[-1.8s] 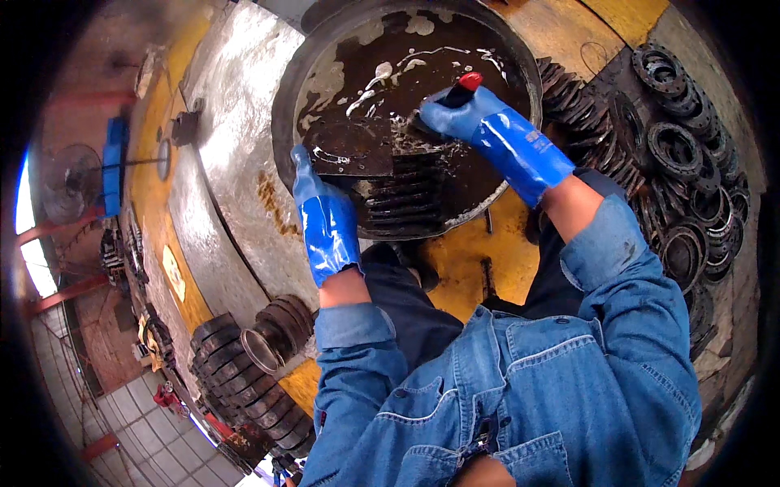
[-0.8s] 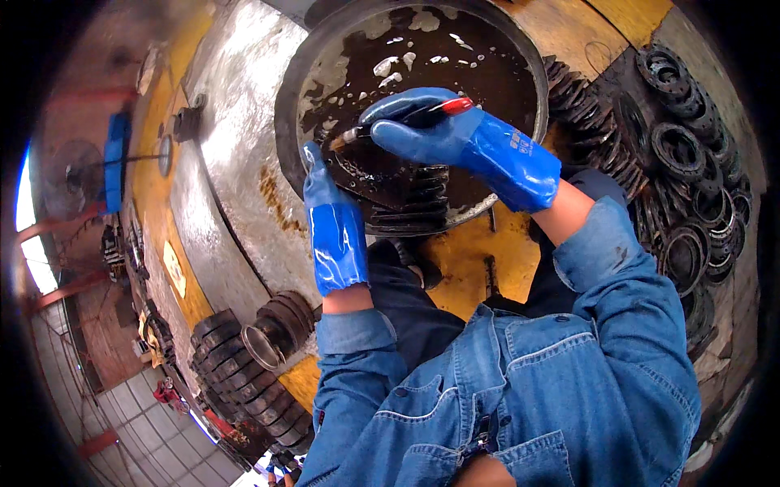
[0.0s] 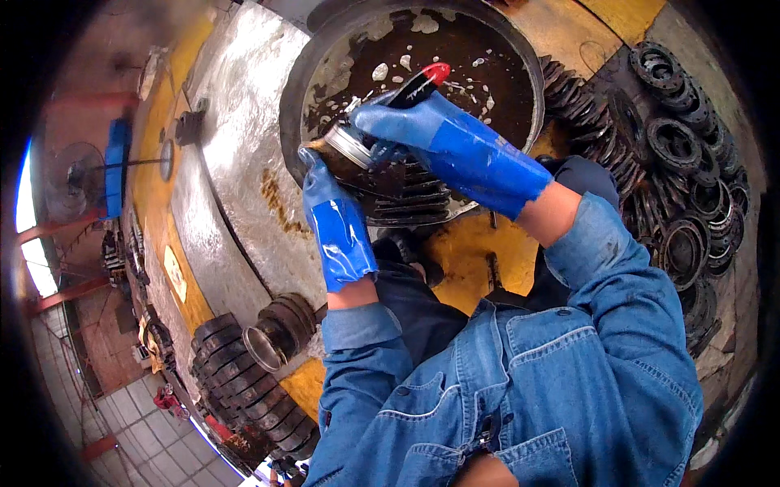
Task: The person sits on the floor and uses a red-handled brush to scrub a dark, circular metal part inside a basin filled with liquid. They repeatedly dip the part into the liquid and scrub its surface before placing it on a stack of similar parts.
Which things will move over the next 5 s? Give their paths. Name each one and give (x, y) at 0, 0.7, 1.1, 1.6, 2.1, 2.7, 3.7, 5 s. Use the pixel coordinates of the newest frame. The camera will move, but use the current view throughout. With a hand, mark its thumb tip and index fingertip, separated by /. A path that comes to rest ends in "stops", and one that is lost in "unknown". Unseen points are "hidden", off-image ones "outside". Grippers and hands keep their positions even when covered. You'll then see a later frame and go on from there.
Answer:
paintbrush with red-tipped black handle: (378, 119) (440, 114) (478, 137) (476, 138) (479, 138) (476, 138) (475, 138) hidden
dark metal plate with flat circular face: (361, 168) (352, 165) (357, 173) (363, 182) (375, 180) (377, 184) (375, 186) (341, 171)
left hand: (304, 149)/(332, 139) (283, 158)/(317, 147) (298, 166)/(322, 154) (315, 168)/(335, 165) (333, 174)/(324, 157) (340, 192)/(330, 156) (334, 163)/(350, 169) (291, 178)/(293, 165)
right hand: (367, 115)/(362, 119) (431, 114)/(432, 106) (472, 136)/(472, 128) (468, 140)/(475, 133) (471, 140)/(479, 133) (470, 141)/(480, 134) (470, 141)/(479, 134) (483, 131)/(486, 127)

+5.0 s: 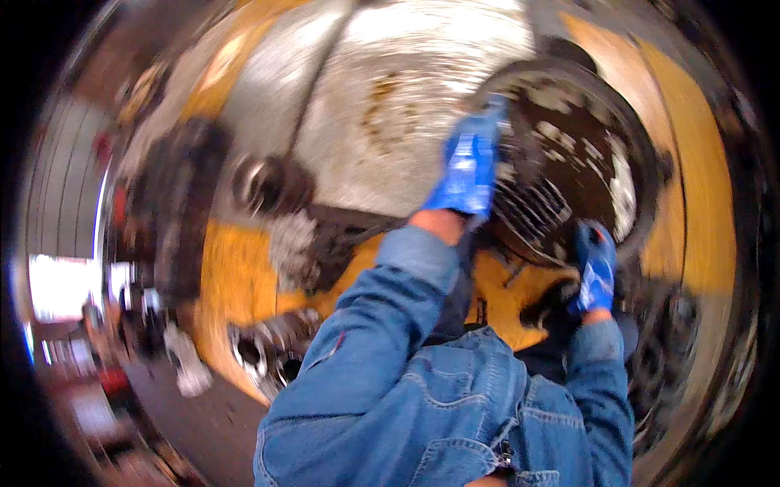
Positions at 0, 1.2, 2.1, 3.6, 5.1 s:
paintbrush with red-tipped black handle: hidden hidden (609, 197) (594, 190) (593, 161)
dark metal plate with raised ring: hidden hidden hidden (530, 141) (508, 163)
left hand: (493, 110)/(490, 104) (183, 253)/(186, 238) (529, 160)/(522, 140) (525, 128)/(538, 123) (520, 160)/(509, 134)
right hand: (586, 227)/(587, 226) (587, 226)/(592, 224) (600, 191)/(597, 199) (591, 186)/(589, 191) (600, 165)/(585, 164)

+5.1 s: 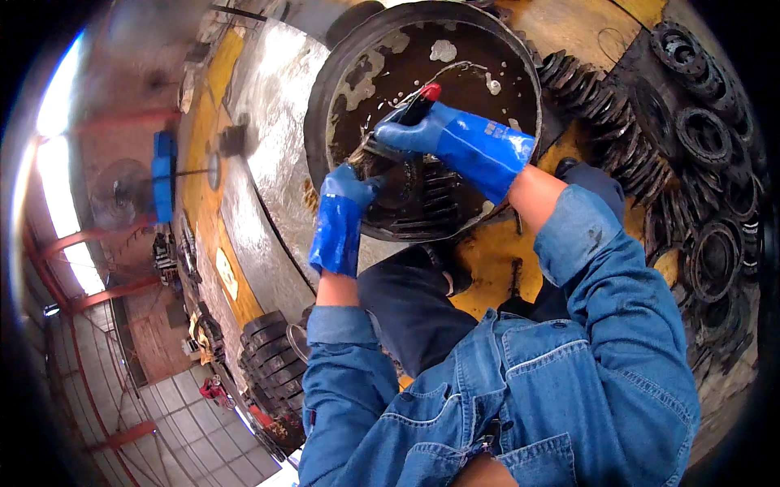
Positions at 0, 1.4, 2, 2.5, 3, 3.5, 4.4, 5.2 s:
paintbrush with red-tipped black handle: (395, 129) (401, 207) (466, 125) (414, 131) (424, 225) (481, 121) (482, 116) (417, 145)
dark metal plate with raised ring: (390, 183) (391, 166) (397, 173) (395, 172) (395, 174) (397, 175) (387, 165) (393, 163)
left hand: (391, 174)/(369, 164) (338, 152)/(374, 157) (339, 143)/(368, 149) (338, 144)/(367, 149) (338, 143)/(366, 151) (371, 138)/(372, 156) (352, 143)/(359, 161) (364, 138)/(360, 151)
right hand: (396, 128)/(400, 133) (390, 212)/(378, 204) (455, 128)/(465, 130) (388, 138)/(390, 135) (421, 221)/(400, 217) (467, 127)/(479, 124) (464, 119)/(480, 122) (398, 149)/(395, 130)

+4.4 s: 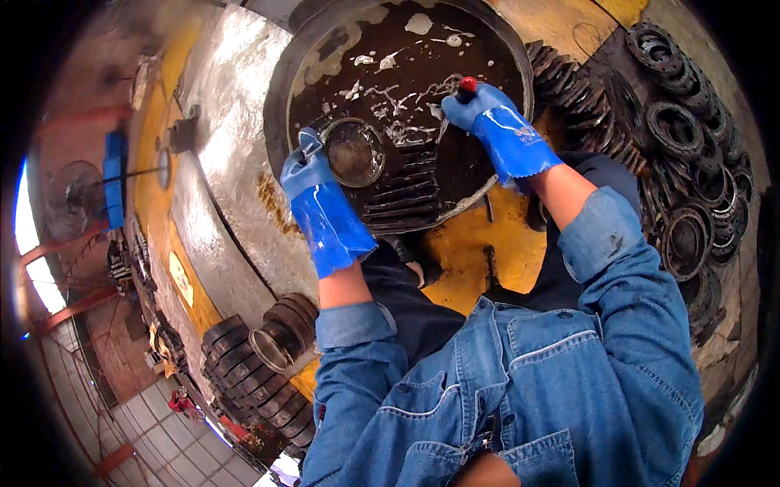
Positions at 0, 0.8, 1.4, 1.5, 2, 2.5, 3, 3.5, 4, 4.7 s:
paintbrush with red-tipped black handle: (458, 99) (397, 126) (435, 96) (410, 107) (391, 135) (442, 109) (404, 132) (395, 139) (438, 104) (404, 121)
left hand: (314, 127)/(320, 149) (329, 121)/(321, 137) (324, 123)/(316, 139) (318, 128)/(311, 144) (326, 121)/(317, 137) (325, 121)/(317, 139) (328, 119)/(321, 134) (336, 112)/(326, 132) (324, 119)/(320, 137) (327, 113)/(322, 139)
right hand: (440, 101)/(454, 105) (376, 131)/(370, 110) (415, 99)/(417, 106) (400, 99)/(390, 101) (380, 152)/(378, 149) (434, 117)/(450, 117) (388, 142)/(389, 146) (394, 155)/(399, 145) (427, 110)/(436, 108) (393, 129)/(392, 120)

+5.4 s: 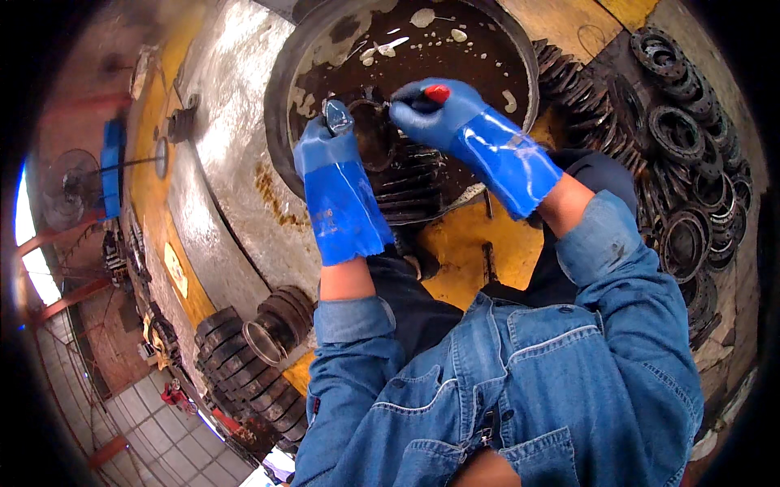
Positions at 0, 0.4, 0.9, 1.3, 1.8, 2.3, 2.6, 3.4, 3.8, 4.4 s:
paintbrush with red-tipped black handle: (412, 103) (443, 112) (410, 133) (406, 168) (458, 100) (384, 131) (383, 131) (441, 96) (404, 87) (410, 110)
dark metal plate with raised ring: (368, 134) (366, 137) (365, 138) (360, 137) (359, 140) (350, 153) (341, 144) (345, 149) stops
left hand: (338, 102)/(331, 123) (336, 101)/(328, 125) (334, 108)/(331, 125) (329, 111)/(326, 131) (321, 113)/(323, 128) (308, 128)/(327, 145) (304, 124)/(318, 143) (314, 121)/(306, 137) (315, 123)/(307, 140) (313, 129)/(308, 144)
right hand: (398, 113)/(397, 101) (442, 114)/(450, 113) (400, 143)/(397, 132) (404, 163)/(378, 148) (446, 108)/(456, 109) (369, 140)/(361, 124) (368, 140)/(355, 135) (430, 102)/(442, 98) (405, 96)/(384, 84) (406, 101)/(400, 121)

